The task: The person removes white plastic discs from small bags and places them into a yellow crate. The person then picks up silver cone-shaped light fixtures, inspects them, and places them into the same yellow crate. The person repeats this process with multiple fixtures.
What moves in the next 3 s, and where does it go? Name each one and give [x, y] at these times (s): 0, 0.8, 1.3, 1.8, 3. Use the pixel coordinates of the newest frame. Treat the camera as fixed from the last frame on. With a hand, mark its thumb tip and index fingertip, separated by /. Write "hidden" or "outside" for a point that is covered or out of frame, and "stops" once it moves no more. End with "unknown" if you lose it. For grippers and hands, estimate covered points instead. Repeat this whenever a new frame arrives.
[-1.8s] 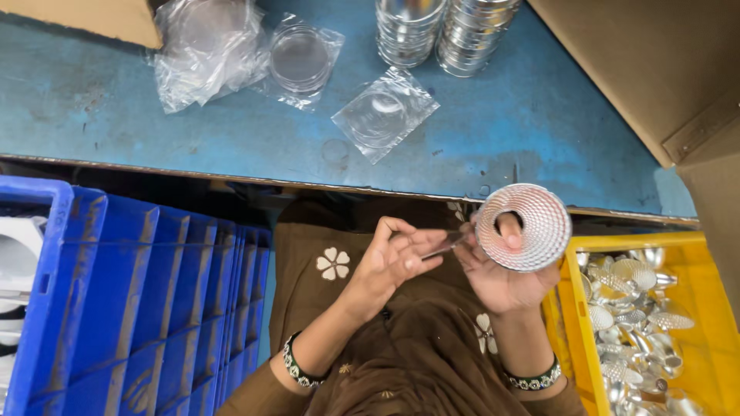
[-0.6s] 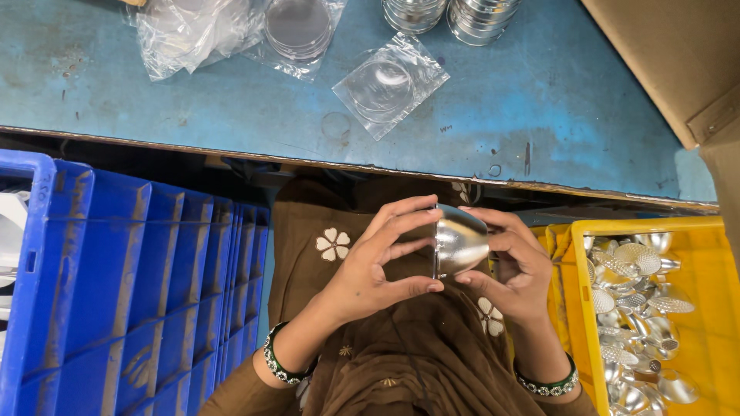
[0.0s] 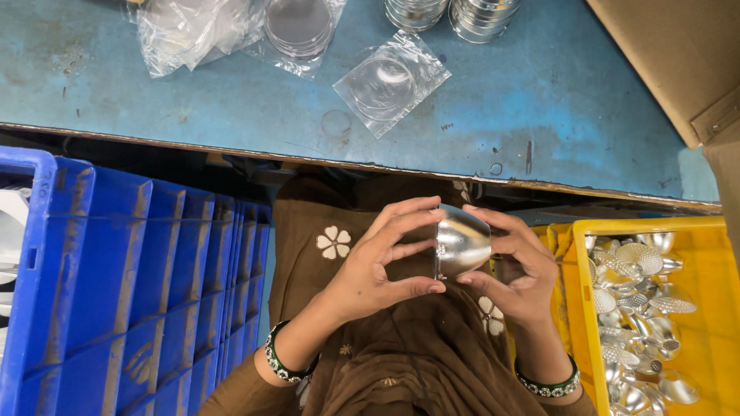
silver cone reflector: [462, 242] [460, 244] [454, 247] [446, 250] [447, 252]
clear plastic disc: [438, 244] [435, 245] [454, 254] [446, 266] [448, 263]
left hand: [439, 293]/[442, 216] [440, 293]/[437, 215] [452, 283]/[439, 217] [438, 273]/[445, 228] [436, 270]/[431, 215]
right hand: [459, 276]/[473, 246] [453, 276]/[467, 246] [449, 255]/[467, 212] [452, 273]/[454, 251] [461, 259]/[471, 238]

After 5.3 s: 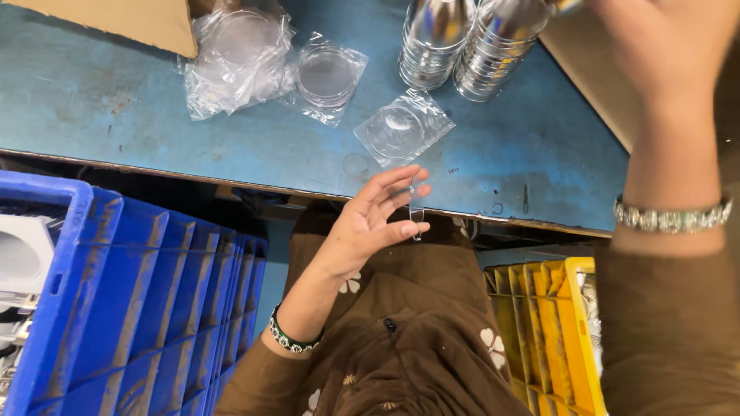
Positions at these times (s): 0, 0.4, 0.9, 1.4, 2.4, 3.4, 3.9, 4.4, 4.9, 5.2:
silver cone reflector: hidden [488, 231] [476, 261] [473, 266] [473, 270] [463, 277] [457, 287] [451, 287] [472, 277] [459, 277]
clear plastic disc: [416, 208] [451, 239] [456, 263] [455, 267] [453, 271] [461, 284] [457, 298] [452, 299] [475, 286] [461, 290]
left hand: [413, 229]/[414, 171] [449, 272]/[452, 213] [452, 301]/[458, 239] [451, 307]/[460, 246] [449, 309]/[457, 244] [451, 301]/[464, 261] [447, 303]/[450, 262] [446, 303]/[453, 265] [461, 305]/[446, 254] [446, 294]/[452, 262]

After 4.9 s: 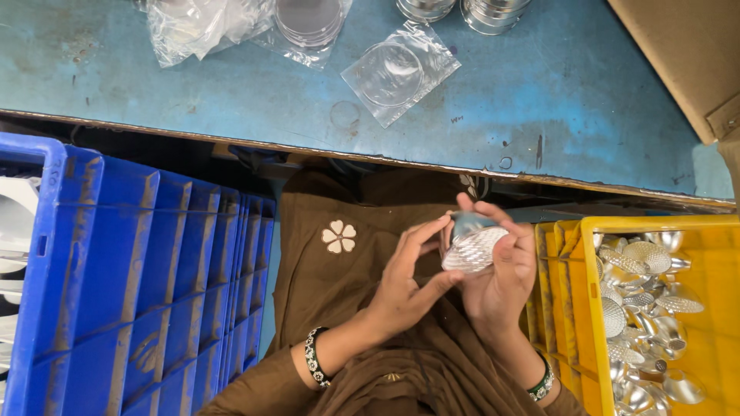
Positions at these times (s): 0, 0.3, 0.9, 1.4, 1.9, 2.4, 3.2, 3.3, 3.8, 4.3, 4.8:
silver cone reflector: [473, 242] [457, 241] [456, 254] [593, 259] [632, 265] [642, 267] hidden hidden hidden hidden hidden
clear plastic disc: [475, 251] [458, 256] [455, 268] [592, 261] [632, 265] [642, 267] hidden hidden hidden hidden hidden
silver cone reflector: hidden hidden hidden hidden hidden hidden outside outside [648, 11] [527, 238] [490, 235]
clear plastic disc: hidden hidden hidden hidden [411, 66] [400, 63] [331, 48] [330, 56] [337, 63] [428, 232] [427, 250]
left hand: [458, 272]/[444, 216] [441, 260]/[449, 226] [441, 268]/[448, 237] [405, 198]/[411, 167] [403, 111]/[396, 29] [400, 97]/[396, 30] [329, 51]/outside [326, 56]/outside [309, 72]/[325, 33] [421, 267]/[415, 199] [428, 292]/[433, 213]
right hand: [507, 244]/[499, 229] [480, 268]/[494, 228] [460, 264]/[466, 245] [617, 252]/[619, 245] [616, 278]/[625, 279] [614, 255]/[618, 250] outside outside [706, 29]/[665, 29] [542, 227]/[526, 243] [525, 260]/[517, 248]

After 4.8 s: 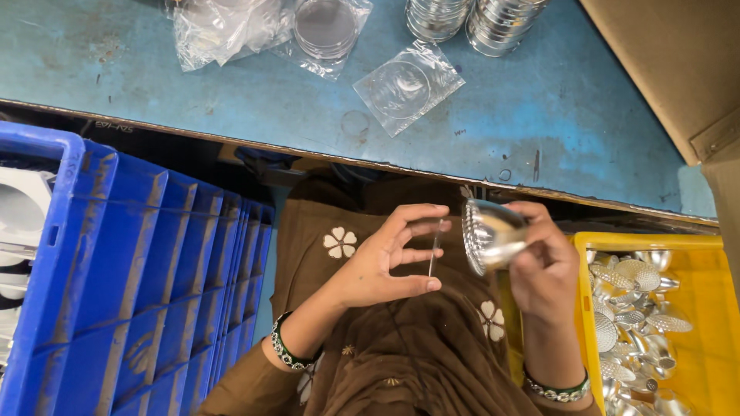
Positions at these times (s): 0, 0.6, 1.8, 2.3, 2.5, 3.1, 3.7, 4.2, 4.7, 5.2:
silver cone reflector: [494, 236] [476, 235] [470, 240] [469, 244] [450, 245] [462, 246] [459, 252] [450, 240] [457, 259] [480, 250]
clear plastic disc: [435, 247] [446, 242] [447, 240] [448, 244] [438, 246] [463, 262] [458, 267] [450, 254] [456, 273] [476, 257]
left hand: [436, 288]/[441, 213] [445, 290]/[444, 214] [449, 291]/[451, 218] [452, 294]/[452, 224] [447, 287]/[455, 235] [450, 274]/[446, 220] [446, 278]/[451, 231] [436, 262]/[434, 224] [446, 277]/[454, 244] [451, 258]/[452, 220]
right hand: [526, 259]/[518, 248] [490, 260]/[496, 249] [483, 265]/[488, 254] [486, 269]/[486, 257] [474, 270]/[492, 228] [460, 269]/[477, 225] [460, 274]/[470, 256] [484, 257]/[485, 236] [457, 274]/[465, 253] [470, 264]/[474, 234]

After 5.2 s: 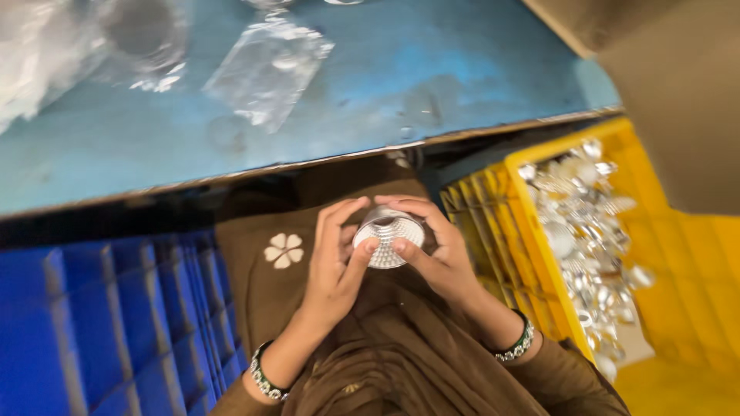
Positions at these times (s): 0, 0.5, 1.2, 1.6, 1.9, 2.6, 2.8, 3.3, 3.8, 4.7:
silver cone reflector: [388, 236] [620, 186] [578, 186] [568, 189] stops
clear plastic disc: [388, 243] [620, 186] [578, 186] [568, 189] stops
clear plastic disc: hidden hidden [278, 63] [261, 71] [212, 55] [142, 63] [134, 63] [131, 53] [144, 54] [166, 104]
small clear plastic bag: [269, 72] [269, 72] [269, 72] [269, 72] [274, 80] [321, 101] outside outside outside hidden
left hand: [378, 243]/[368, 202] [329, 200]/[329, 176] [292, 107]/[267, 49] [283, 97]/[245, 28] [215, 67]/[190, 13] [89, 76]/[106, 21] [85, 79]/[105, 22] [89, 76]/[119, 19] [102, 72]/[114, 7] [120, 106]/[118, 28]
right hand: [397, 244]/[394, 209] [619, 191]/[631, 178] [562, 179]/[568, 171] [448, 164]/[447, 152] [296, 172]/[284, 111] [294, 125]/[282, 122] outside outside outside outside

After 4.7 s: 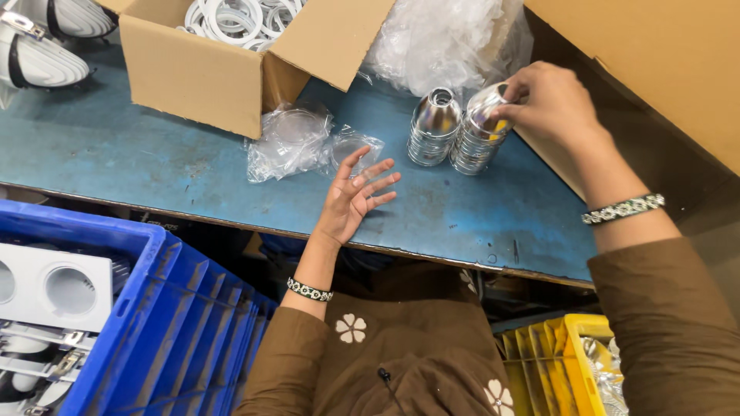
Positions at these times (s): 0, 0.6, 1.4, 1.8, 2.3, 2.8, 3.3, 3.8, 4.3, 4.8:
silver cone reflector: [491, 109] [500, 231] [474, 276] [471, 281] [464, 284] stops
clear plastic disc: [372, 185] [442, 239] [435, 264] [442, 275] [446, 276] [444, 278] [444, 280] [435, 276] stops
left hand: [360, 178]/[366, 148] [418, 245]/[417, 233] [439, 292]/[435, 240] [450, 305]/[448, 253] [449, 309]/[447, 256] [449, 312]/[446, 257] [449, 314]/[447, 258] [442, 309]/[437, 253] [444, 315]/[441, 260] [444, 315]/[441, 261]
right hand: [498, 111]/[514, 98] [513, 253]/[497, 238] [493, 284]/[495, 274] [478, 298]/[486, 286] [473, 304]/[481, 288] [473, 306]/[481, 292] stops

